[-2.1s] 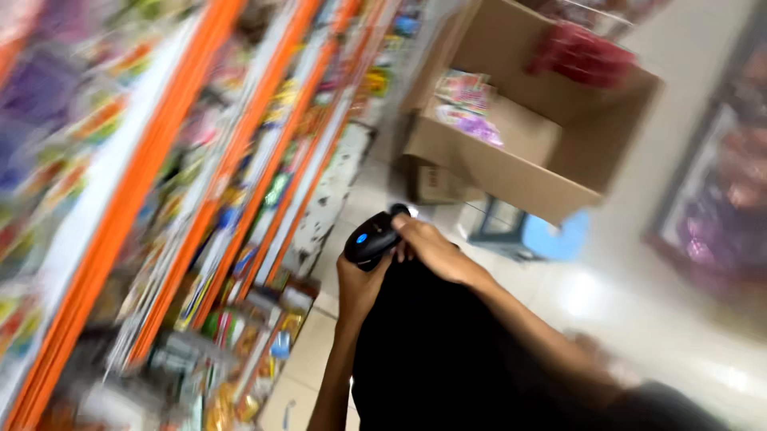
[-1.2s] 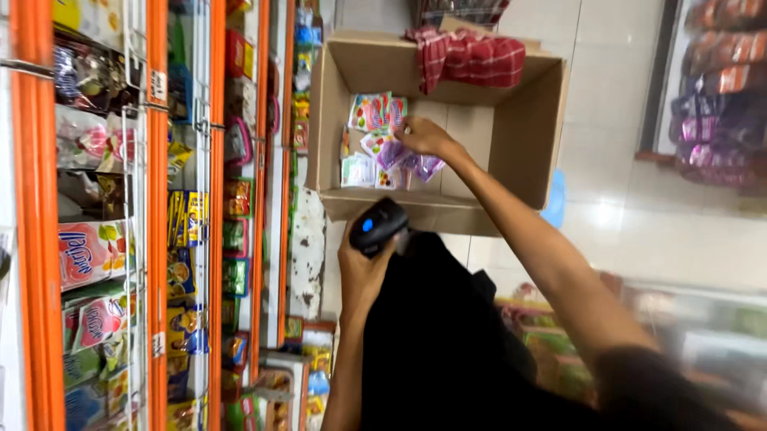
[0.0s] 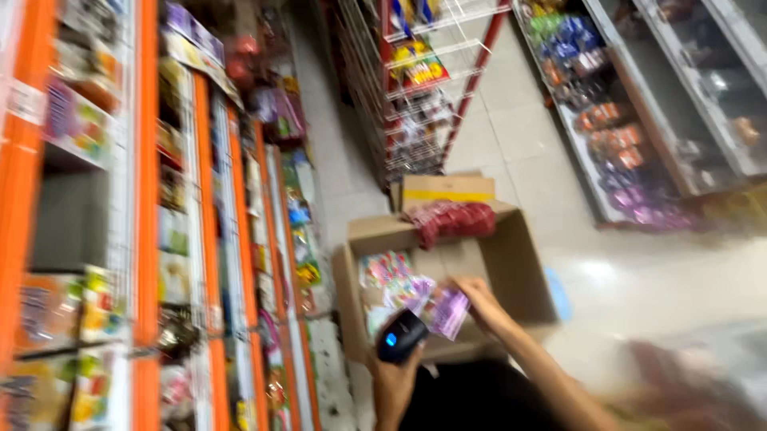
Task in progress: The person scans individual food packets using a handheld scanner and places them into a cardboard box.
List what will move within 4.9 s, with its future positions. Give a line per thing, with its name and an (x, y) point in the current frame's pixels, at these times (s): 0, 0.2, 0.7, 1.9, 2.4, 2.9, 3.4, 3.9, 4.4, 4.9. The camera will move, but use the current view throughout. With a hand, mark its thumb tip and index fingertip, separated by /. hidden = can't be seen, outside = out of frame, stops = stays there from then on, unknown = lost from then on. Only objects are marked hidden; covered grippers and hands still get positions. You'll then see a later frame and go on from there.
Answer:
black handheld barcode scanner: (400, 336) (394, 338) (377, 333) outside outside outside outside outside outside outside
purple jelly powder packet: (448, 311) (424, 301) (443, 315) outside outside outside outside outside outside hidden
left hand: (421, 343)/(405, 323) (425, 339)/(403, 315) (425, 336)/(399, 321) outside outside outside outside outside outside outside
right hand: (453, 279)/(440, 288) (446, 282)/(437, 290) (463, 332)/(455, 314) outside outside outside outside outside outside outside

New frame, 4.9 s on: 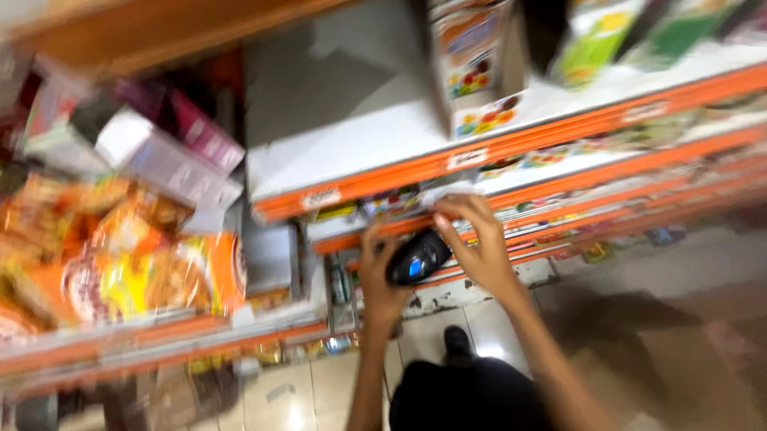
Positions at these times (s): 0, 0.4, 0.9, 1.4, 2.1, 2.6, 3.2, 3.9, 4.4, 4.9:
black handheld barcode scanner: (418, 256) (535, 354) (695, 385) (679, 357) (700, 355) (620, 332) (587, 363) (631, 408) (654, 422) (603, 417)
purple jelly powder packet: hidden hidden (724, 376) (619, 342) (766, 386) (633, 394) (591, 382) (589, 422) (616, 420) (657, 425)
left hand: (411, 269)/(398, 238) (550, 374)/(550, 358) (693, 397)/(705, 379) (695, 381)/(679, 368) (716, 384)/(709, 364) (627, 376)/(624, 352) (580, 371)/(590, 358) (602, 380)/(652, 394) (633, 430)/(651, 426) (579, 396)/(615, 400)
right hand: (438, 220)/(437, 207) (583, 386)/(572, 366) outside (615, 348)/(616, 348) outside outside/(627, 427) (591, 388)/(589, 385) (582, 416)/(602, 408) (590, 422)/(587, 393) outside

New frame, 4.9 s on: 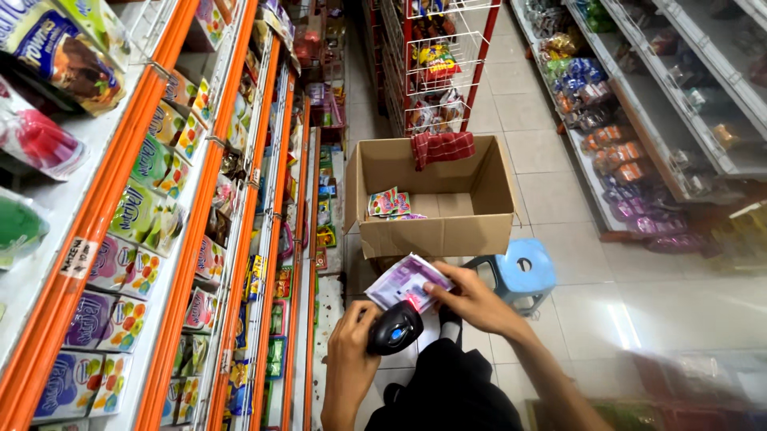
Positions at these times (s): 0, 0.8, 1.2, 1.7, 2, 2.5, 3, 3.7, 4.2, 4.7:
black handheld barcode scanner: (394, 328) (365, 353) (384, 362) (367, 365) (373, 367) (370, 381) outside outside outside outside
purple jelly powder packet: (407, 285) (382, 298) (402, 295) (389, 299) (387, 298) (378, 316) (356, 371) outside outside outside
left hand: (376, 342)/(380, 315) (355, 365)/(347, 343) (379, 372)/(364, 357) (368, 384)/(346, 364) (367, 389)/(348, 365) (370, 390)/(349, 381) outside/(330, 428) outside outside outside
right hand: (425, 286)/(419, 280) (399, 304)/(405, 303) (420, 300)/(417, 289) (409, 300)/(405, 289) (404, 298)/(399, 289) (390, 308)/(378, 291) (358, 329)/(349, 375) outside outside outside

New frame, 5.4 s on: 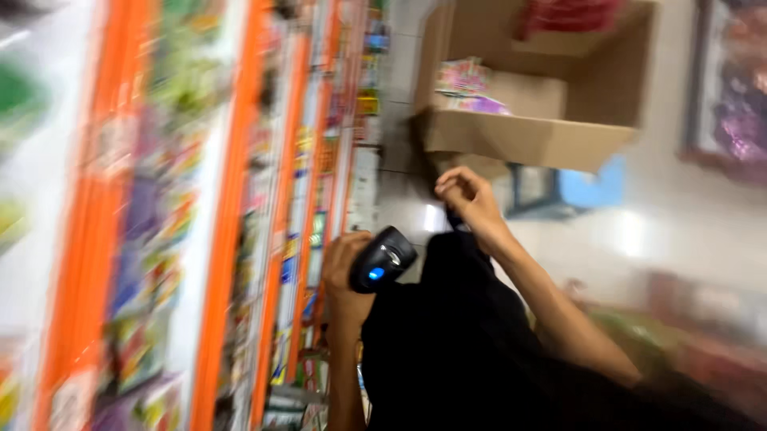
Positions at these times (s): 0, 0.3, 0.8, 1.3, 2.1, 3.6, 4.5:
black handheld barcode scanner: (382, 260) (468, 137) (492, 90) (489, 77) (524, 72) (474, 153) (434, 241)
purple jelly powder packet: (482, 105) (482, 105) (482, 133) (471, 110) (547, 65) (495, 138) (424, 177)
left hand: (379, 256)/(372, 244) (459, 144)/(463, 123) (484, 97)/(480, 83) (482, 81)/(475, 64) (534, 91)/(531, 50) (471, 164)/(481, 143) (432, 253)/(425, 238)
right hand: (441, 193)/(438, 187) (546, 113)/(551, 111) (480, 122)/(491, 111) (484, 93)/(485, 88) (580, 37)/(567, 49) (511, 169)/(495, 142) (445, 188)/(439, 193)

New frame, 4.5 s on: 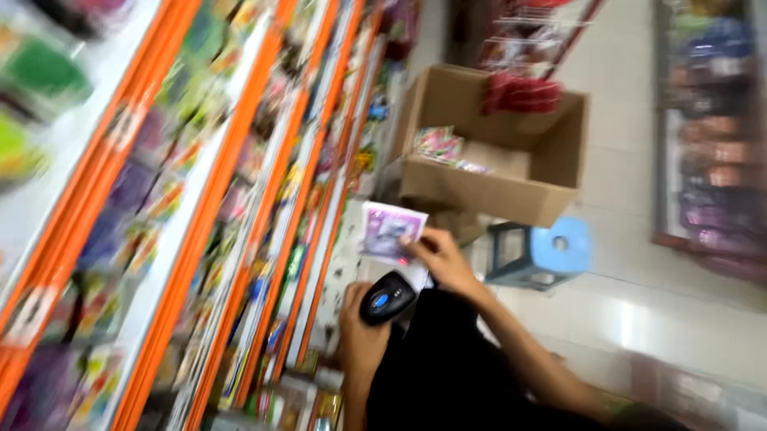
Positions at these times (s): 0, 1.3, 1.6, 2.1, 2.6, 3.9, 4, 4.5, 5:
black handheld barcode scanner: (387, 298) (347, 335) (336, 370) (129, 399) (172, 353) (455, 151) (457, 139) (481, 137) (480, 139)
purple jelly powder packet: (392, 233) (354, 261) (324, 297) (187, 299) (92, 316) hidden hidden hidden hidden
purple jelly powder packet: hidden hidden hidden hidden hidden (504, 155) (504, 155) (500, 178) (493, 177)
left hand: (385, 312)/(378, 293) (348, 339)/(331, 324) (322, 349)/(309, 353) (167, 364)/(150, 376) (179, 375)/(136, 363) (461, 157)/(455, 141) (464, 150)/(455, 134) (475, 140)/(475, 127) (472, 145)/(472, 132)
right hand: (404, 245)/(402, 250) (369, 276)/(363, 270) (346, 301)/(333, 270) (205, 319)/(197, 319) (110, 305)/(107, 296) (532, 130)/(524, 134) (514, 136)/(513, 140) (495, 185)/(507, 177) (502, 181)/(501, 174)

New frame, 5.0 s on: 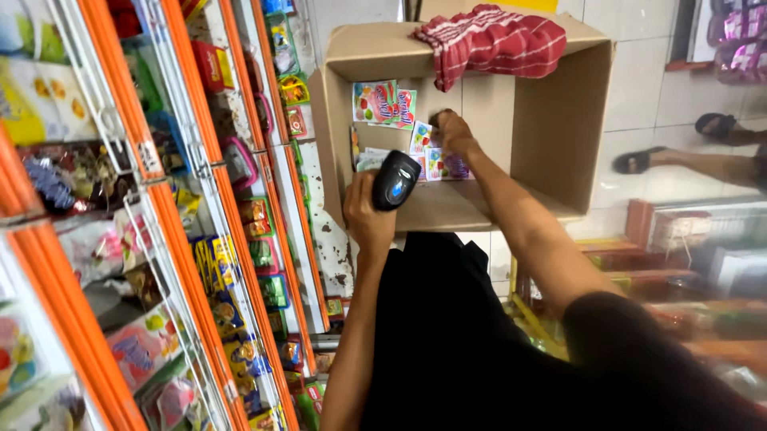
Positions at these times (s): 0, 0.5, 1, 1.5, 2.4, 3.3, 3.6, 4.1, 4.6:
black handheld barcode scanner: (395, 180) (312, 293) outside outside outside outside outside outside outside
purple jelly powder packet: (427, 139) (381, 251) (357, 401) outside outside outside outside outside outside
left hand: (388, 189)/(380, 178) (356, 280)/(339, 269) outside outside outside outside outside outside outside
right hand: (438, 139)/(435, 129) (398, 277)/(404, 277) outside/(348, 423) outside outside outside outside outside outside

